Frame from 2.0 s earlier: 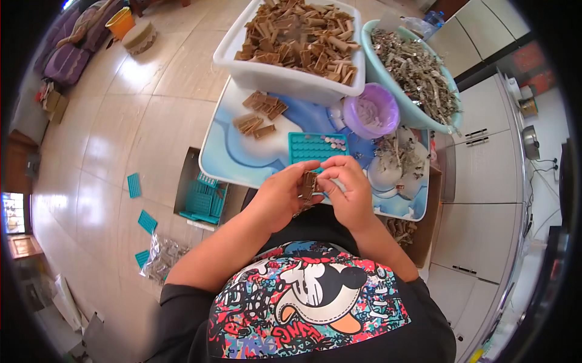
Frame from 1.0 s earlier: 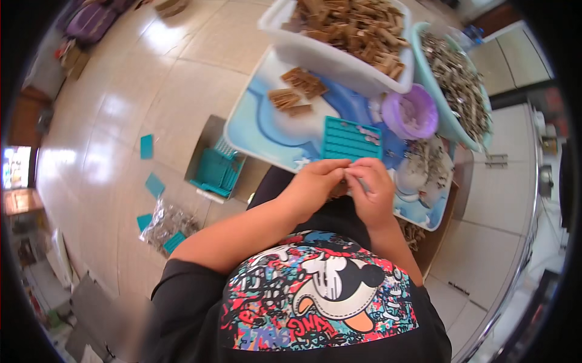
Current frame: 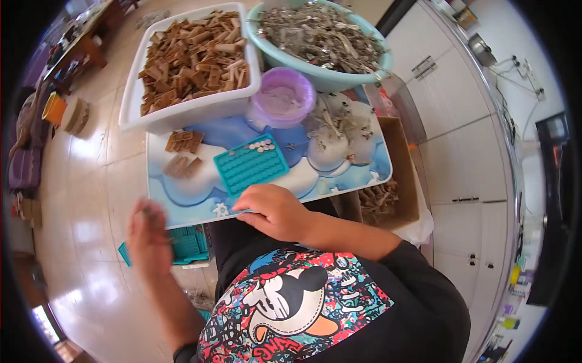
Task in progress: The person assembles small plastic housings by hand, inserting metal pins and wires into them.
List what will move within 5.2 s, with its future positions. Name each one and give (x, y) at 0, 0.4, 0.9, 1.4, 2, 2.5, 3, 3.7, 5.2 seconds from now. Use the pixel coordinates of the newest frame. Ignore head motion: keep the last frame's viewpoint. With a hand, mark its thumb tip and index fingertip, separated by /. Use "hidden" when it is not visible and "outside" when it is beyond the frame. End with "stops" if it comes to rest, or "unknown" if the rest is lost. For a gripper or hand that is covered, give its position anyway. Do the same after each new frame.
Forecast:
brown plastic housing with wire: (151, 221) (249, 197) (253, 200) (257, 204) (254, 214) (241, 200) (240, 199) (243, 204) (238, 194)
left hand: (138, 217)/(142, 200) (236, 185)/(246, 172) (243, 192)/(250, 177) (247, 197)/(256, 183) (247, 196)/(255, 186) (232, 192)/(231, 186) (227, 190)/(227, 186) (235, 193)/(236, 188) (231, 191)/(232, 179)
right hand: (244, 217)/(241, 207) (259, 198)/(260, 190) (256, 196)/(255, 186) (258, 191)/(261, 188) (256, 198)/(257, 193) (250, 222)/(255, 205) (259, 211)/(257, 202) (252, 210)/(251, 204) (244, 186)/(241, 181)

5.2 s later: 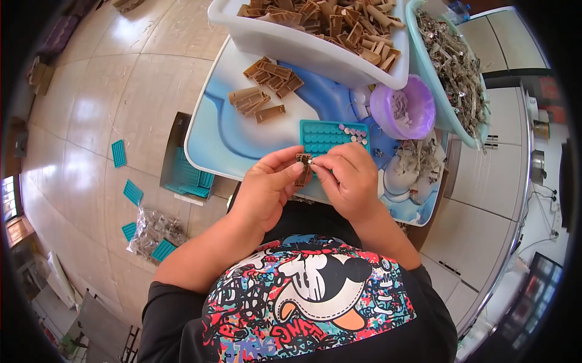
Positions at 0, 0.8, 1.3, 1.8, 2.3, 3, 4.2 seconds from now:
brown plastic housing with wire: (303, 170) (302, 168) (302, 170) (303, 168) (303, 170) (280, 168) (314, 195)
brown plastic housing cover: (270, 113) (270, 113) (270, 113) (270, 113) (270, 113) (270, 113) (323, 196)
silver button cell: hidden hidden hidden (334, 139) (304, 160) hidden hidden
left hand: (299, 165)/(302, 149) (300, 163)/(301, 149) (298, 163)/(301, 151) (300, 163)/(302, 150) (301, 163)/(301, 151) (274, 151)/(279, 147) (303, 165)/(326, 168)
right hand: (317, 167)/(321, 162) (342, 134)/(346, 130) (314, 169)/(315, 162) (337, 146)/(342, 142) (313, 166)/(314, 158) (290, 116)/(290, 105) (313, 218)/(337, 183)

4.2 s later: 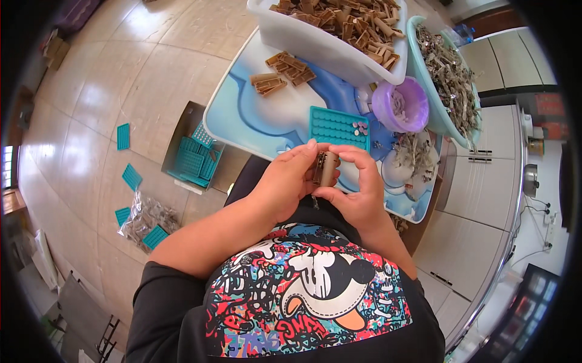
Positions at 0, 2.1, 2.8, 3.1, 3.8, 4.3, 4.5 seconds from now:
brown plastic housing with wire: (320, 169) (327, 160) (320, 160) (322, 162) (327, 166) (331, 168) (333, 169)
small clear plastic tab: hidden hidden (402, 98) (409, 104) (342, 162) (344, 163) hidden
left hand: (312, 141)/(332, 148) (327, 153)/(335, 149) (320, 143)/(329, 142) (322, 146)/(333, 148) (325, 147)/(339, 151) (327, 149)/(343, 155) (328, 151)/(345, 156)
right hand: (317, 191)/(342, 156) (396, 119)/(396, 113) (404, 104)/(404, 101) (411, 105)/(411, 99) (348, 164)/(354, 161) stops

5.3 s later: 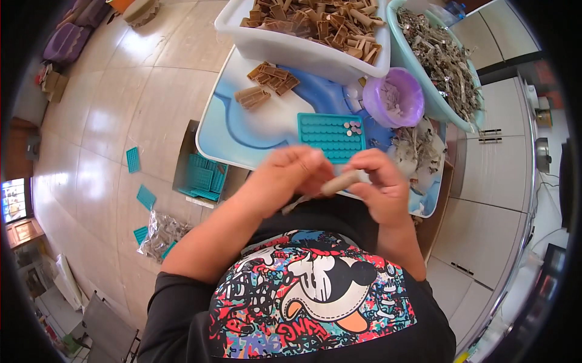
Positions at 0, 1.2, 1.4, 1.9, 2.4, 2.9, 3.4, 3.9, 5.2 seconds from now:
brown plastic housing: hidden hidden (329, 235) (316, 196) hidden hidden hidden (314, 180) (319, 177)
coiled wire with metal contacts: hidden hidden hidden (445, 145) (438, 161) (363, 205) (320, 215) (315, 223) (309, 219)
left hand: (311, 148)/(321, 156) (318, 239)/(327, 229) (328, 243)/(336, 232) (326, 166)/(334, 180) (405, 163)/(403, 158) (382, 165)/(382, 162) (350, 170)/(353, 177) (325, 152)/(334, 155) (314, 156)/(331, 154)
right hand: (356, 189)/(358, 164) (397, 157)/(400, 149) (396, 149)/(398, 144) (459, 144)/(458, 140) (451, 150)/(448, 145) (379, 184)/(373, 181) (361, 178)/(364, 175) (354, 179)/(359, 176) (335, 172)/(338, 166)

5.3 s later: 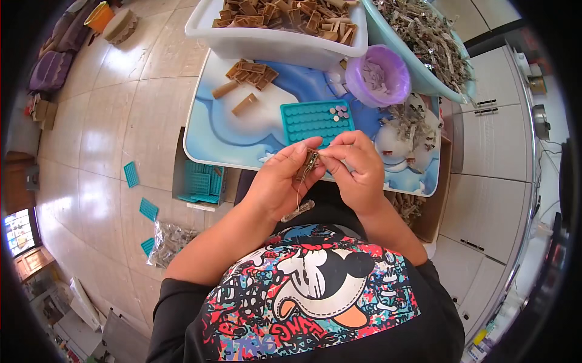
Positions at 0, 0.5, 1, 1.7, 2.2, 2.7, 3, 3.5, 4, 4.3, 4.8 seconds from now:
brown plastic housing: (308, 165) (309, 162) (307, 167) (309, 166) (307, 171) (303, 162) (302, 160) (300, 158) (301, 159) (304, 167) (296, 155)
coiled wire with metal contacts: (298, 210) (300, 202) (298, 205) (299, 205) (297, 207) (312, 205) (310, 207) (314, 200) (294, 189) (296, 194) (293, 185)
left hand: (300, 146)/(317, 142) (302, 145)/(316, 141) (306, 153)/(315, 144) (306, 153)/(315, 143) (306, 153)/(315, 147) (299, 149)/(305, 142) (295, 146)/(299, 137) (292, 142)/(296, 133) (293, 143)/(295, 136) (301, 151)/(307, 148) (290, 138)/(296, 135)
right hand: (325, 158)/(327, 152) (326, 155)/(327, 153) (323, 157)/(324, 154) (321, 157)/(328, 155) (319, 157)/(325, 156) (312, 170)/(314, 163) (309, 178)/(317, 168) (308, 181)/(313, 171) (303, 179)/(305, 170) (315, 159)/(317, 149) (334, 128)/(338, 124)

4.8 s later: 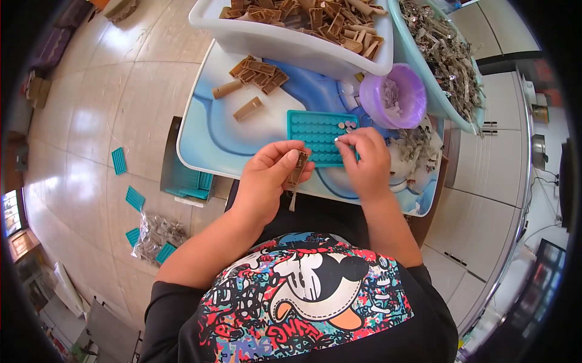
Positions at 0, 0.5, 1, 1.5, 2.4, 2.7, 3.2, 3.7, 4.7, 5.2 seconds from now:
brown plastic housing: (298, 169) (297, 168) (297, 165) (296, 166) (296, 164) (296, 168) (278, 160) (269, 164) (306, 181) (305, 184)
coiled wire with metal contacts: (293, 201) (289, 199) (290, 199) (292, 198) (292, 198) (291, 199) (277, 198) (274, 195) (312, 212) (308, 215)
brown plastic housing cover: (247, 109) (247, 109) (247, 109) (247, 109) (247, 109) (247, 109) (247, 109) (277, 110) (372, 186) (372, 186)
silver button cell: hidden (341, 125) (341, 125) (299, 155) hidden hidden hidden hidden hidden hidden
left hand: (294, 151)/(301, 147) (293, 151)/(299, 145) (292, 149)/(298, 143) (292, 148)/(298, 143) (291, 147)/(299, 143) (294, 149)/(300, 144) (274, 142)/(281, 138) (264, 143)/(271, 138) (305, 155)/(309, 148) (306, 158)/(311, 153)
right hand: (341, 143)/(346, 140) (307, 166)/(312, 163) (345, 131)/(348, 125) (307, 160)/(312, 155) (308, 156)/(316, 154) (302, 158)/(308, 154) (291, 130)/(287, 117) (300, 111)/(292, 105) (312, 198)/(320, 192) (311, 201)/(309, 193)

